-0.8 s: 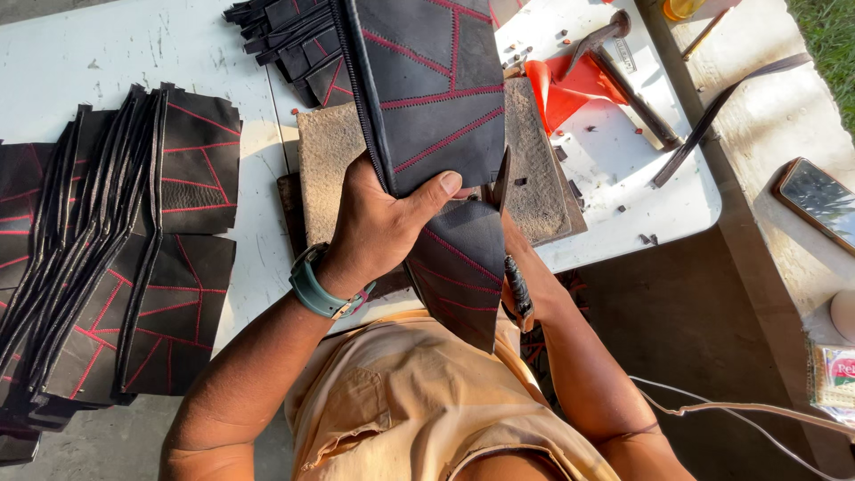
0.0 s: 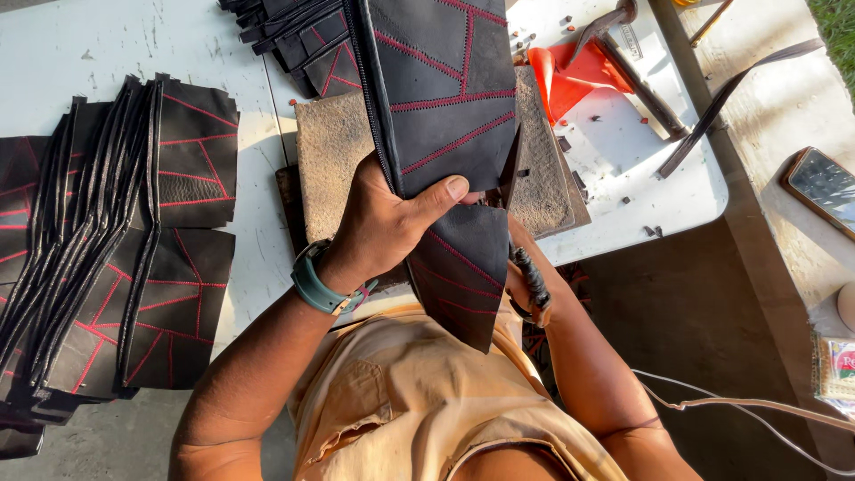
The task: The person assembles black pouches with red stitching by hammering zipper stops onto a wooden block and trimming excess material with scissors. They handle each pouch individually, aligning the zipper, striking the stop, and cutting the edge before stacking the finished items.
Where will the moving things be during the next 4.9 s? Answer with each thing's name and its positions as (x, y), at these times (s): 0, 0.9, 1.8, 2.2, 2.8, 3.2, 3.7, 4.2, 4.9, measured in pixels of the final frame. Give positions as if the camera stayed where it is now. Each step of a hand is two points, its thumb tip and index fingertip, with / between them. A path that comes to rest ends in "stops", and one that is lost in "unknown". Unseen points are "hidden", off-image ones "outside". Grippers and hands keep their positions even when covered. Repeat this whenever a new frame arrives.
black zippered leather pouch panel with red stitching: (448, 140) (399, 134) (414, 88) (394, 150) (404, 178) (419, 106) (399, 130) (353, 90) (382, 101)
large scissors with wrapped handle: (510, 220) (519, 195) (503, 220) (514, 201) (511, 196) (598, 125) (563, 111) (483, 230) (483, 226)
left hand: (461, 182)/(465, 149) (441, 193)/(422, 130) (415, 149)/(408, 95) (443, 202)/(431, 161) (442, 227)/(426, 188) (389, 167)/(394, 85) (467, 246)/(448, 225) (416, 156)/(399, 93) (436, 171)/(427, 119)
right hand: (473, 258)/(469, 207) (479, 251)/(458, 197) (478, 268)/(464, 222) (466, 247)/(455, 193) (480, 202)/(442, 207) (582, 180)/(527, 173) (473, 157)/(472, 122) (483, 274)/(476, 251) (479, 276)/(476, 244)

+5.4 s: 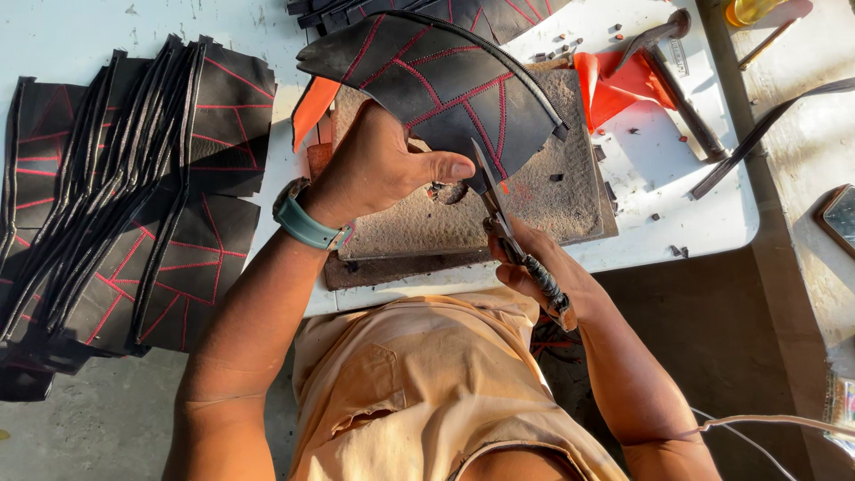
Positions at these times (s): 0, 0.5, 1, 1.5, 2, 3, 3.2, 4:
black zippered leather pouch panel with red stitching: (434, 87) (435, 93) (434, 90) (407, 103) (410, 105) (401, 113) (440, 89) (479, 238)
large scissors with wrapped handle: (504, 227) (503, 228) (504, 229) (498, 222) (504, 214) (505, 209) (533, 196) (528, 179)
left hand: (474, 174)/(468, 105) (474, 173)/(467, 108) (473, 173)/(466, 104) (473, 156)/(467, 119) (480, 159)/(479, 133) (489, 200)/(476, 178) (464, 219)/(439, 188) (474, 225)/(466, 205)
right hand: (498, 276)/(493, 247) (501, 277)/(506, 259) (501, 272)/(506, 266) (474, 264)/(472, 234) (478, 254)/(477, 230) (482, 250)/(481, 229) (508, 254)/(503, 230) (491, 241)/(476, 208)

